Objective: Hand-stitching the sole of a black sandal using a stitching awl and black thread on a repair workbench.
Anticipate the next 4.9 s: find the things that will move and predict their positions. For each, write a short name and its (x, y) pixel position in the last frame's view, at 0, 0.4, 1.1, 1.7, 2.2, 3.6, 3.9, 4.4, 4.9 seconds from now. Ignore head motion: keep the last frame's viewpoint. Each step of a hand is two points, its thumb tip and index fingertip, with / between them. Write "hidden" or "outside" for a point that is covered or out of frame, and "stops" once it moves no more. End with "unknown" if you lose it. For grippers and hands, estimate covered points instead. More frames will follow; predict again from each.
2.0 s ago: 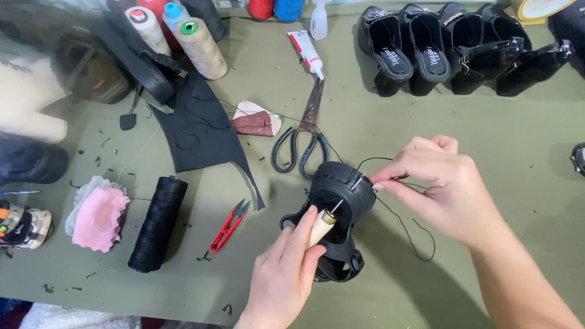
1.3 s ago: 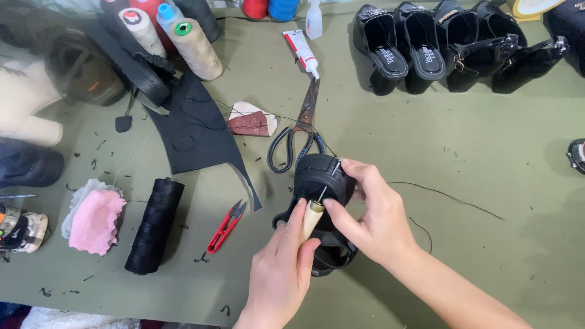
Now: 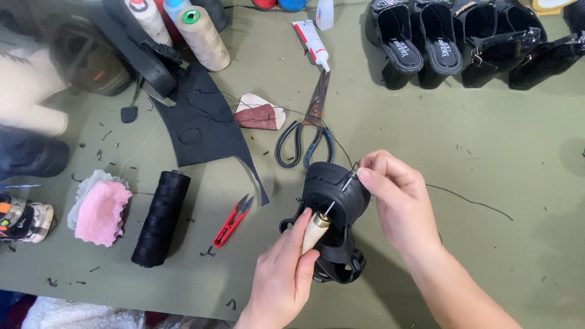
black sandal: (333, 219) (332, 215) (334, 211) (330, 209) (331, 213) (339, 220) (340, 217) (331, 209) (338, 206)
wooden-handled stitching awl: (318, 225) (321, 218) (323, 209) (320, 206) (321, 215) (329, 224) (331, 219) (322, 209) (331, 202)
strand of black thread: (358, 168) (356, 164) (354, 157) (348, 154) (354, 165) (371, 174) (364, 165) (349, 152) (356, 153)
left hand: (309, 252)/(305, 214) (313, 247)/(307, 209) (317, 239)/(309, 202) (314, 237)/(305, 200) (315, 245)/(306, 207) (321, 252)/(315, 213) (324, 249)/(318, 210) (319, 239)/(308, 201) (325, 232)/(317, 197)
right hand: (361, 173)/(384, 196) (365, 172)/(361, 170) (368, 167)/(356, 166) (351, 177)/(350, 164) (363, 172)/(358, 171) (381, 171)/(378, 175) (382, 171)/(370, 170) (342, 198)/(352, 161) (343, 181)/(358, 165)

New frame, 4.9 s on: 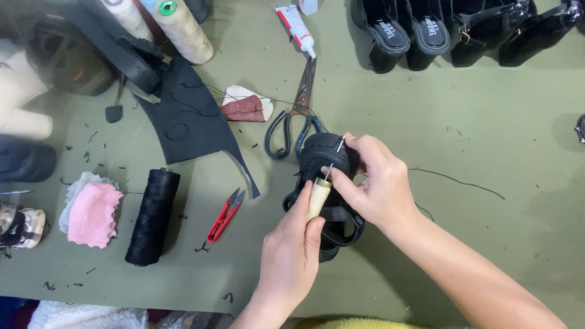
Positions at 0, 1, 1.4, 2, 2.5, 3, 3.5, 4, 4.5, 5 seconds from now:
black sandal: (327, 194) (325, 200) (320, 203) (316, 207) (317, 209) (318, 209) (316, 210) (311, 211) stops
wooden-handled stitching awl: (321, 190) (314, 196) (313, 199) (308, 206) (306, 208) (306, 210) (304, 210) (301, 212) (299, 217) (299, 220)
strand of black thread: (344, 139) (339, 143) (337, 144) stops
left hand: (316, 220)/(307, 186) (298, 217)/(314, 196) (312, 228)/(299, 199) (310, 233)/(296, 206) (300, 237)/(296, 206) (286, 231)/(309, 214) (298, 240)/(292, 208) (300, 243)/(288, 214) (292, 249)/(286, 216) (280, 242)/(298, 225)
right hand: (332, 169)/(346, 151) (321, 172)/(343, 159) (320, 174)/(340, 163) (316, 178)/(338, 165) (316, 179)/(339, 167) (316, 181)/(338, 168) (315, 180)/(335, 168) (311, 182)/(329, 168) stops

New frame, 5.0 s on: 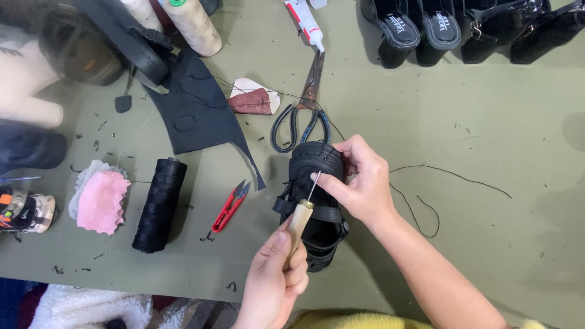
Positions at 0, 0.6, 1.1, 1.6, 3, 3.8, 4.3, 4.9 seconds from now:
black sandal: (315, 204) (320, 208) (316, 211) (322, 208) (318, 214) (328, 207) (332, 210) (333, 212)
wooden-handled stitching awl: (303, 211) (313, 230) (307, 239) (320, 238) (304, 257) (306, 269) (308, 265) (313, 269)
strand of black thread: (342, 139) (346, 147) (350, 152) (344, 151) (348, 151) (347, 150) (350, 153) (351, 155)
left hand: (285, 232)/(302, 217) (311, 265)/(307, 245) (313, 255)/(307, 236) (321, 253)/(328, 266) (287, 261)/(303, 294) (301, 276)/(313, 307) (301, 272)/(318, 303) (308, 276)/(329, 292)
right hand: (314, 176)/(332, 161) (324, 190)/(342, 164) (322, 197)/(339, 167) (326, 193)/(347, 165) (321, 199)/(340, 168) (334, 187)/(357, 161) (335, 193)/(363, 157) (344, 199)/(357, 162)

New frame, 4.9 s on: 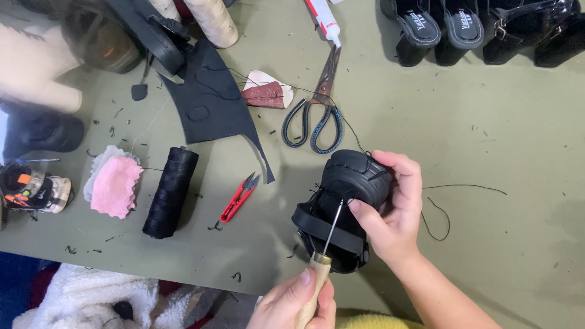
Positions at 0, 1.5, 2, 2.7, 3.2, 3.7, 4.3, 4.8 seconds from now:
black sandal: (344, 210) (346, 223) (350, 227) (350, 229) (349, 231) (350, 231) (354, 221) (354, 219)
wooden-handled stitching awl: (320, 266) (290, 250) (288, 238) (288, 239) (287, 242) (289, 243) (248, 243) (310, 158)
strand of black thread: (366, 154) (370, 164) (372, 166) (373, 168) (372, 169) (372, 168) (377, 163) (379, 164)
left hand: (316, 272)/(336, 290) (289, 263)/(266, 275) (290, 244)/(249, 265) (291, 245)/(250, 264) (290, 248)/(246, 267) (292, 250)/(249, 268) (249, 252)/(253, 266) (339, 204)/(325, 179)
right hand: (356, 197)/(371, 161) (353, 206)/(369, 180) (360, 212)/(373, 183) (360, 218)/(374, 189) (360, 220)/(372, 191) (361, 219)/(373, 190) (364, 207)/(380, 177) (370, 222)/(383, 169)

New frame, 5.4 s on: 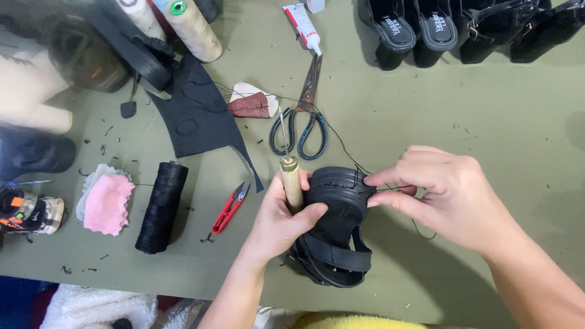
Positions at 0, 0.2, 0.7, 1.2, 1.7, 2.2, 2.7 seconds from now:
black sandal: (334, 225) (337, 225) (349, 225) (362, 226) (365, 223) (361, 223) (361, 228)
wooden-handled stitching awl: (290, 171) (293, 174) (305, 175) (314, 177) (315, 180) (322, 182) (313, 189)
strand of black thread: (373, 186) (374, 186) (384, 186) (397, 183) (402, 184) (400, 186) (398, 190)
left hand: (322, 208)/(306, 190) (325, 209)/(307, 192) (340, 204)/(318, 187) (350, 205)/(329, 191) (349, 203)/(330, 193) (374, 226)/(335, 179) (364, 220)/(324, 198)
right hand: (373, 203)/(371, 185) (375, 194)/(376, 193) (394, 184)/(411, 209) (441, 177)/(429, 198) (445, 154)/(429, 183) (439, 163)/(426, 187) (459, 194)/(456, 211)

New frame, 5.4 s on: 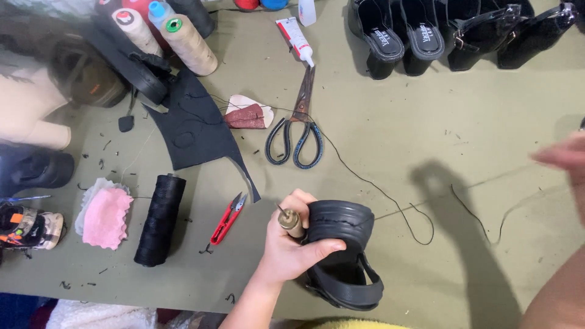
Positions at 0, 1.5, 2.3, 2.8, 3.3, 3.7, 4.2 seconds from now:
black sandal: (341, 252) (344, 248) (376, 239) stops
wooden-handled stitching awl: (290, 220) (293, 206) (295, 251) (301, 250) (302, 258) (303, 259) (311, 253)
strand of black thread: (409, 207) (367, 185) stops
left hand: (340, 245)/(303, 228) (327, 234)/(309, 202) (299, 262)/(288, 237) (302, 260)/(310, 225) (301, 269)/(309, 230) (304, 271)/(310, 230) (310, 259)/(318, 219)
right hand: (575, 166)/(540, 160) (346, 247)/(350, 197) (376, 242)/(370, 206) (379, 240)/(362, 203) (375, 241)/(360, 202) (375, 241)/(359, 200) (381, 238)/(359, 201)

